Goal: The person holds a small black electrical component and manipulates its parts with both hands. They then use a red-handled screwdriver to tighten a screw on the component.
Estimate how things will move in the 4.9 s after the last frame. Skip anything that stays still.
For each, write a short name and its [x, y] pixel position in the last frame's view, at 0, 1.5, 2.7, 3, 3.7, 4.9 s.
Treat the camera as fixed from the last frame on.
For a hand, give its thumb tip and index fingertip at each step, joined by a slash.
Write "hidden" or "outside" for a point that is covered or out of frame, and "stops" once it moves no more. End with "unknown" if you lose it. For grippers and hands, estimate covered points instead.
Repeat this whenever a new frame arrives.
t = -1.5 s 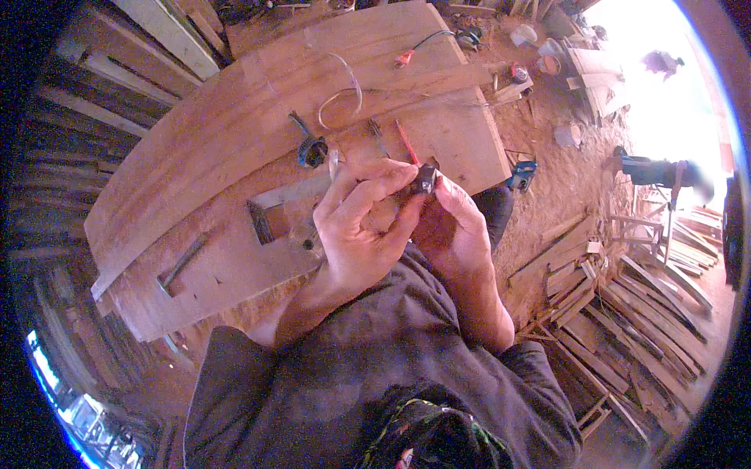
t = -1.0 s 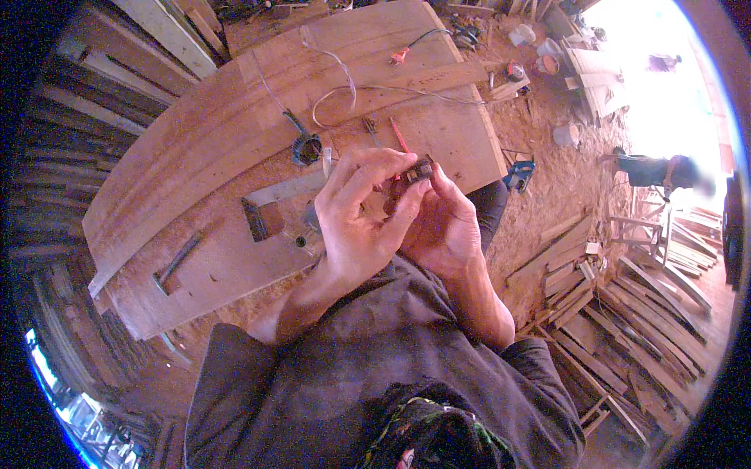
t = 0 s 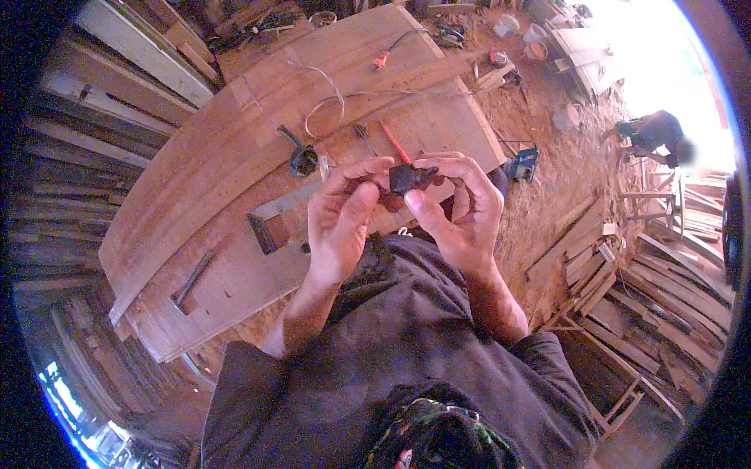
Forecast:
small black toggle switch: [407, 178] [388, 198] [399, 207] [413, 204] [431, 227] [403, 237]
left hand: [375, 192]/[377, 162] [372, 203]/[385, 174] [392, 231]/[378, 191] [400, 228]/[389, 196] [425, 249]/[408, 219] [398, 248]/[406, 225]
right hand: [406, 196]/[420, 169] [386, 240]/[401, 183] [405, 226]/[413, 190] [414, 222]/[426, 190] [428, 235]/[451, 204] [403, 246]/[411, 224]

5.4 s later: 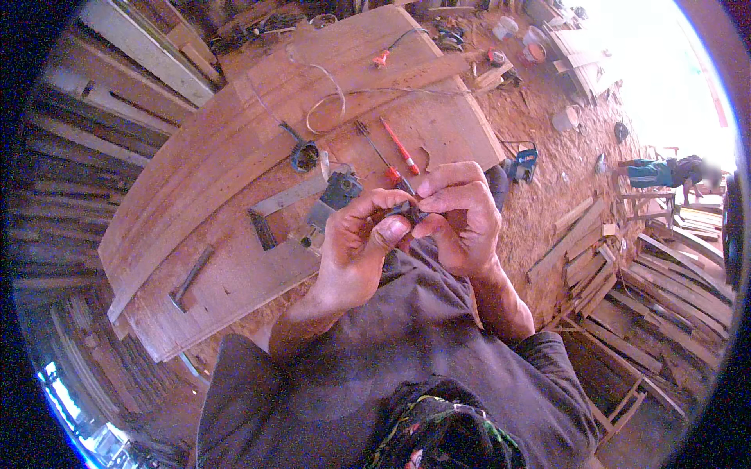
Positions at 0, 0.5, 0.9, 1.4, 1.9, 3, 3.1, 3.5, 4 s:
small black toggle switch: [408, 212] [411, 216] [408, 217] [409, 220] [408, 220] [417, 220] [419, 225] [420, 215] [410, 213]
left hand: [399, 220]/[408, 201] [410, 226]/[410, 199] [399, 217]/[404, 198] [398, 217]/[407, 201] [401, 220]/[403, 202] [409, 224]/[416, 210] [416, 231]/[421, 216] [423, 228]/[424, 205] [405, 209]/[408, 193]
right hand: [411, 216]/[423, 199] [435, 207]/[422, 192] [422, 213]/[418, 220] [426, 211]/[422, 222] [436, 214]/[416, 218] [428, 215]/[410, 206] [439, 220]/[413, 216] [446, 202]/[421, 197] [432, 193]/[419, 211]

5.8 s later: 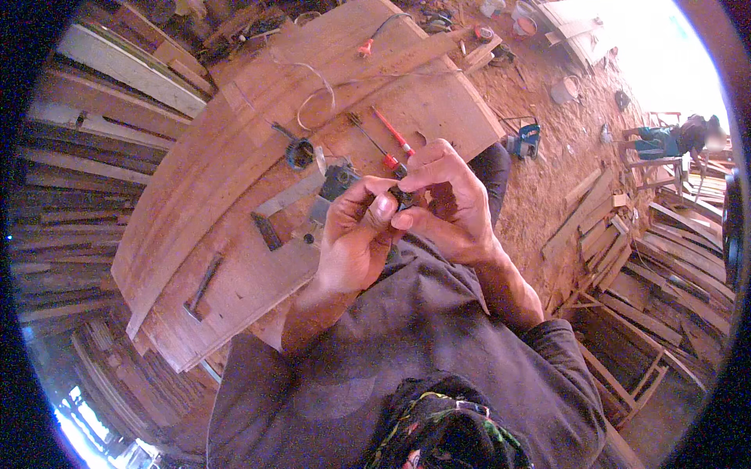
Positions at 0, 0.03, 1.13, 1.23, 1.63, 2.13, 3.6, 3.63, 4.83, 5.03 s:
small black toggle switch: [401, 198] [402, 198] [430, 235] [430, 235] [422, 220] [428, 233] [405, 218] [406, 218] [401, 219] [407, 224]
left hand: [382, 197]/[392, 186] [381, 198]/[392, 186] [426, 241]/[435, 238] [428, 241]/[436, 237] [422, 230]/[426, 222] [426, 234]/[431, 231] [397, 221]/[404, 217] stops
right hand: [392, 237]/[399, 179] [392, 237]/[401, 181] [426, 245]/[422, 222] [427, 246]/[425, 220] [417, 239]/[419, 209] [423, 246]/[417, 218] [408, 241]/[410, 204] [407, 241]/[410, 203] [398, 236]/[410, 206] [398, 236]/[414, 212]

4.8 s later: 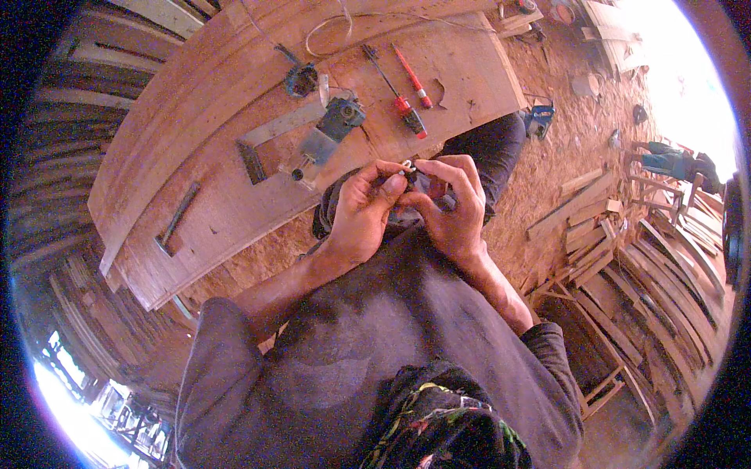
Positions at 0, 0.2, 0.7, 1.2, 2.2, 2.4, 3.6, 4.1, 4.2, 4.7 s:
left hand: [399, 177]/[407, 171] [403, 179]/[409, 172] [408, 177]/[403, 156] [407, 178]/[409, 163] [408, 180]/[409, 169] [410, 184]/[412, 173] [410, 180]/[411, 166] stops
right hand: [402, 194]/[423, 164] [402, 194]/[427, 171] [437, 170]/[424, 167] [439, 166]/[417, 172] [439, 170]/[419, 181] [438, 172]/[423, 187] [437, 167]/[419, 175] [451, 161]/[421, 179] [454, 163]/[423, 179] [439, 164]/[420, 174]

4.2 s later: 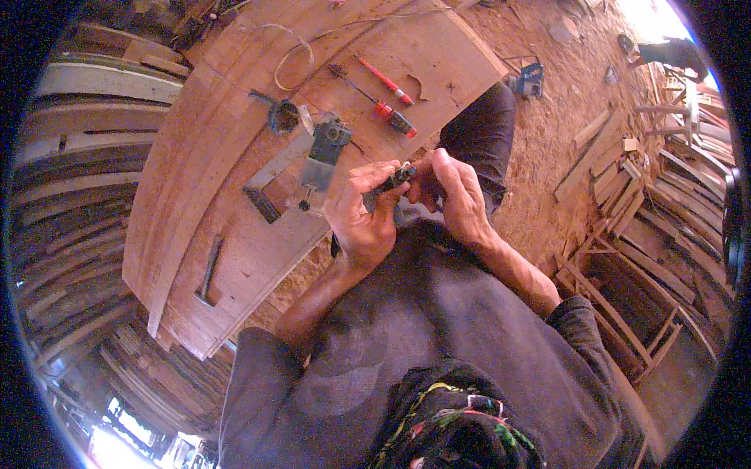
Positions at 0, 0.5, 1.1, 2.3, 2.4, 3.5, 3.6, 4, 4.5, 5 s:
small black toggle switch: [400, 177] [400, 180] [391, 167] [404, 172] [401, 184] [405, 215] [405, 217] [400, 215] [402, 217] [407, 220]
left hand: [398, 182]/[388, 173] [399, 183]/[389, 172] [394, 177]/[385, 160] [397, 179]/[403, 159] [393, 193]/[400, 174] [391, 218]/[405, 204] [389, 221]/[404, 207] [383, 221]/[397, 202] [394, 225]/[396, 205] [410, 234]/[403, 212]
right hand: [431, 155]/[410, 179] [416, 161]/[404, 175] [426, 157]/[411, 173] [407, 183]/[402, 163] [403, 201]/[398, 174] [408, 191]/[392, 206] [408, 194]/[396, 211] [416, 216]/[410, 199] [419, 221]/[414, 204] [421, 224]/[426, 211]

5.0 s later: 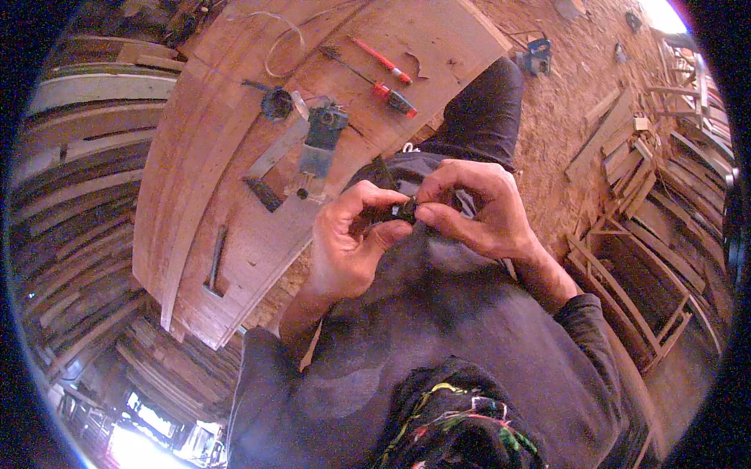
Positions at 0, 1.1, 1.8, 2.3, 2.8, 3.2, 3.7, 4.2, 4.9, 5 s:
small black toggle switch: [404, 211] [353, 171] [363, 180] [371, 192] [370, 187] [371, 185] [366, 177] [370, 170] [391, 170] [396, 169]
left hand: [408, 225]/[400, 201] [357, 181]/[352, 149] [373, 192]/[361, 162] [379, 203]/[374, 178] [377, 200]/[372, 174] [378, 200]/[370, 172] [375, 190]/[367, 166] [384, 181]/[362, 156] [379, 171]/[378, 161] [383, 172]/[383, 163]
right hand: [419, 215]/[423, 201] [409, 190]/[424, 181] [387, 190]/[388, 164] [383, 204]/[387, 171] [384, 204]/[391, 165] [382, 203]/[379, 163] [381, 196]/[389, 148] [392, 187]/[384, 142] [397, 170]/[391, 170] [403, 168]/[392, 166]

